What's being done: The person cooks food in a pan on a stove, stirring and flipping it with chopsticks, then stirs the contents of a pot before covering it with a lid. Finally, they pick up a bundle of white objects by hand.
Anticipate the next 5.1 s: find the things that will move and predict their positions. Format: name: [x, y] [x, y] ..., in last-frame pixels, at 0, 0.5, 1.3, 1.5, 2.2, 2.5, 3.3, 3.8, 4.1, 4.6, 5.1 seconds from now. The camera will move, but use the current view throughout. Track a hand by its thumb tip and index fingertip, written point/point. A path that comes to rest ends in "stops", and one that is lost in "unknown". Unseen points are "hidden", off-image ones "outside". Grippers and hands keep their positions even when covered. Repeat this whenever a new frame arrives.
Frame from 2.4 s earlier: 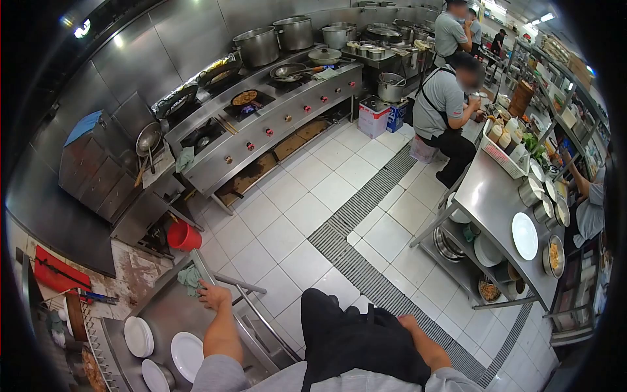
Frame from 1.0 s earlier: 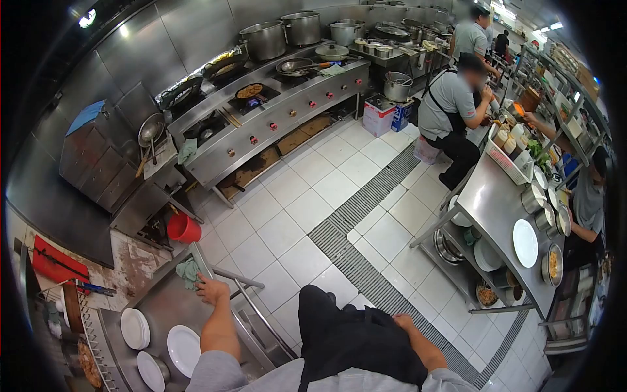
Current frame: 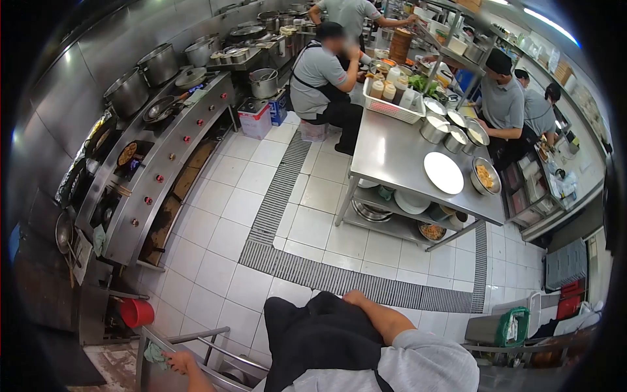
left hand: [176, 356]/[161, 353] [183, 359]/[161, 357] [184, 358]/[170, 359] [177, 345]/[165, 355] [189, 270]/[193, 280] [196, 275]/[201, 281] [215, 277]/[214, 286] [198, 272]/[196, 278] [172, 261]/[171, 266] [124, 198]/[120, 198] [124, 197]/[121, 199]
right hand: [342, 300]/[345, 300] [334, 294]/[335, 293] [218, 226]/[216, 226] [193, 242]/[197, 242] [133, 167]/[137, 172] [135, 165]/[139, 170] [138, 159]/[140, 164] [138, 161]/[141, 165] [139, 160]/[142, 163] [147, 158]/[152, 160] [127, 192]/[126, 187]

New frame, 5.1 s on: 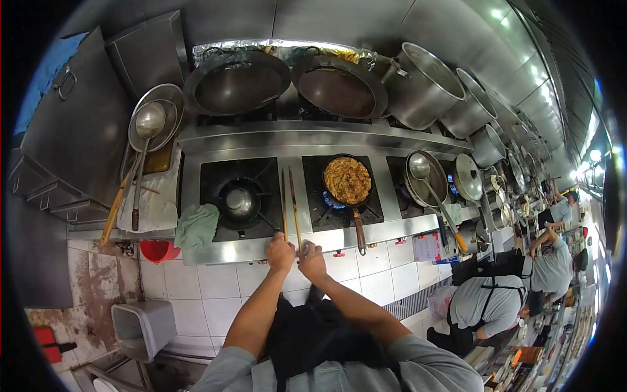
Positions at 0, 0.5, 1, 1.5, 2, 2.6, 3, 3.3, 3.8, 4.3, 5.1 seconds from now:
small frying pan with omelette: [347, 180] [347, 180] [347, 180] [351, 180] [356, 180] [362, 181] [362, 181] [362, 181] [362, 181] [355, 184] [349, 181]
long wooden chopstick: [284, 206] [270, 226] [323, 210] [318, 188] [320, 194] [324, 197] [324, 204] [317, 212] [304, 214] [274, 258] [279, 230]
long wooden chopstick: [295, 210] [318, 218] [398, 196] [388, 211] [392, 195] [386, 206] [377, 199] [374, 201] [290, 238] [262, 269] [273, 228]
left hand: [289, 244]/[282, 237] [266, 266]/[263, 257] [309, 226]/[315, 216] [312, 203]/[315, 194] [308, 209]/[313, 201] [310, 220]/[313, 210] [310, 232]/[313, 220] [306, 236]/[309, 224] [313, 245]/[307, 236] [286, 295]/[284, 290] [290, 263]/[286, 255]
right hand: [300, 255]/[305, 244] [341, 256]/[340, 247] [423, 206]/[419, 203] [412, 219]/[411, 220] [414, 209]/[413, 209] [414, 233]/[410, 226] [397, 222]/[394, 214] [395, 226]/[393, 218] [330, 267]/[327, 258] [348, 236]/[344, 242] [357, 234]/[351, 241]

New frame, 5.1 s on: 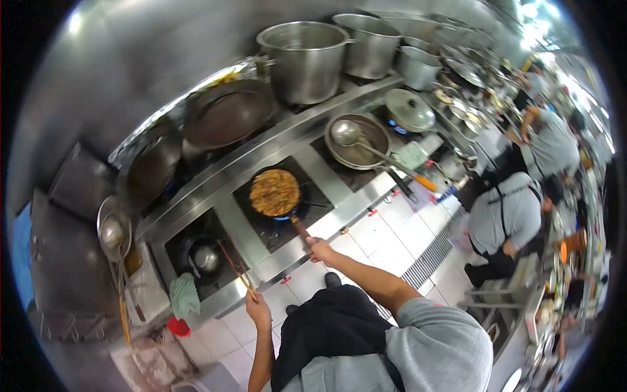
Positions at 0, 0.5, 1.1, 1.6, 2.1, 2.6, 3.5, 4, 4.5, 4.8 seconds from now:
long wooden chopstick: [240, 268] [245, 246] [251, 242] [254, 252] stops
long wooden chopstick: [236, 269] [242, 249] [247, 244] [251, 254] stops
left hand: [258, 293]/[253, 287] [260, 274]/[247, 264] [263, 272]/[244, 261] [271, 342]/[268, 345] outside [325, 389]/[320, 385] outside [346, 389]/[342, 389] [350, 383]/[346, 383] [355, 386]/[352, 386]
right hand: [306, 237]/[306, 245] [335, 261]/[336, 261] [376, 310]/[380, 306] [367, 301]/[366, 301] [399, 318]/[400, 318] [389, 321]/[390, 322] [287, 248]/[293, 253] [299, 242]/[306, 245] [360, 292]/[359, 290] [354, 275]/[356, 274]

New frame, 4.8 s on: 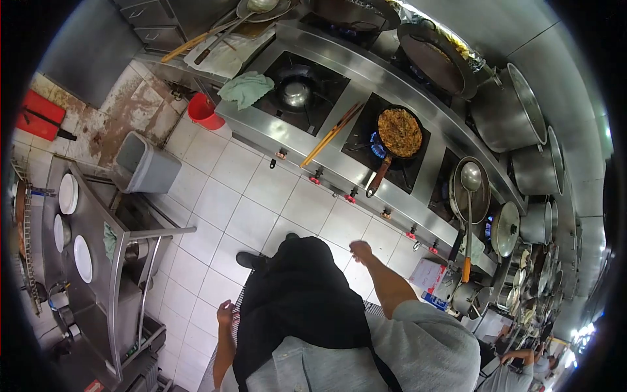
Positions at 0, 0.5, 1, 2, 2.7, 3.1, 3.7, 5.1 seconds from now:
left hand: [232, 303]/[230, 299] [228, 294]/[225, 288] [235, 309]/[232, 305] [226, 297]/[223, 291] [125, 265]/[122, 262] [110, 248]/[112, 253] [103, 248]/[103, 248] [208, 280]/[208, 277]
right hand: [349, 246]/[349, 247] [325, 236]/[325, 235] [387, 169]/[375, 170] [384, 172]/[376, 177] [317, 289]/[317, 289] [304, 321]/[301, 320] [285, 301]/[287, 299] [343, 216]/[339, 218]

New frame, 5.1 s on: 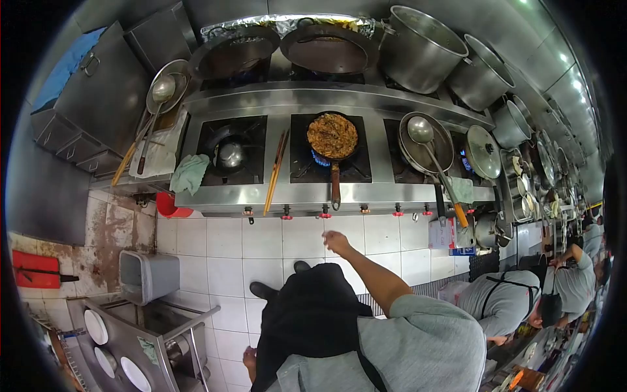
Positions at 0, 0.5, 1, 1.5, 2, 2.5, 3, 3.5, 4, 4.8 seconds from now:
left hand: [247, 345]/[246, 342] [244, 326]/[240, 322] [252, 332]/[249, 329] [249, 332]/[246, 328] [249, 329]/[246, 326] [251, 332]/[248, 329] [250, 331]/[247, 327] [254, 334]/[251, 331] [253, 331]/[248, 327] [249, 324]/[245, 321]
right hand: [324, 234]/[322, 238] [332, 236]/[327, 239] [340, 259]/[339, 265] [346, 209]/[333, 214] [336, 182]/[335, 189] [335, 184]/[329, 191] [326, 182]/[324, 192] [328, 183]/[330, 189] [329, 187]/[329, 194] [332, 197]/[331, 200]

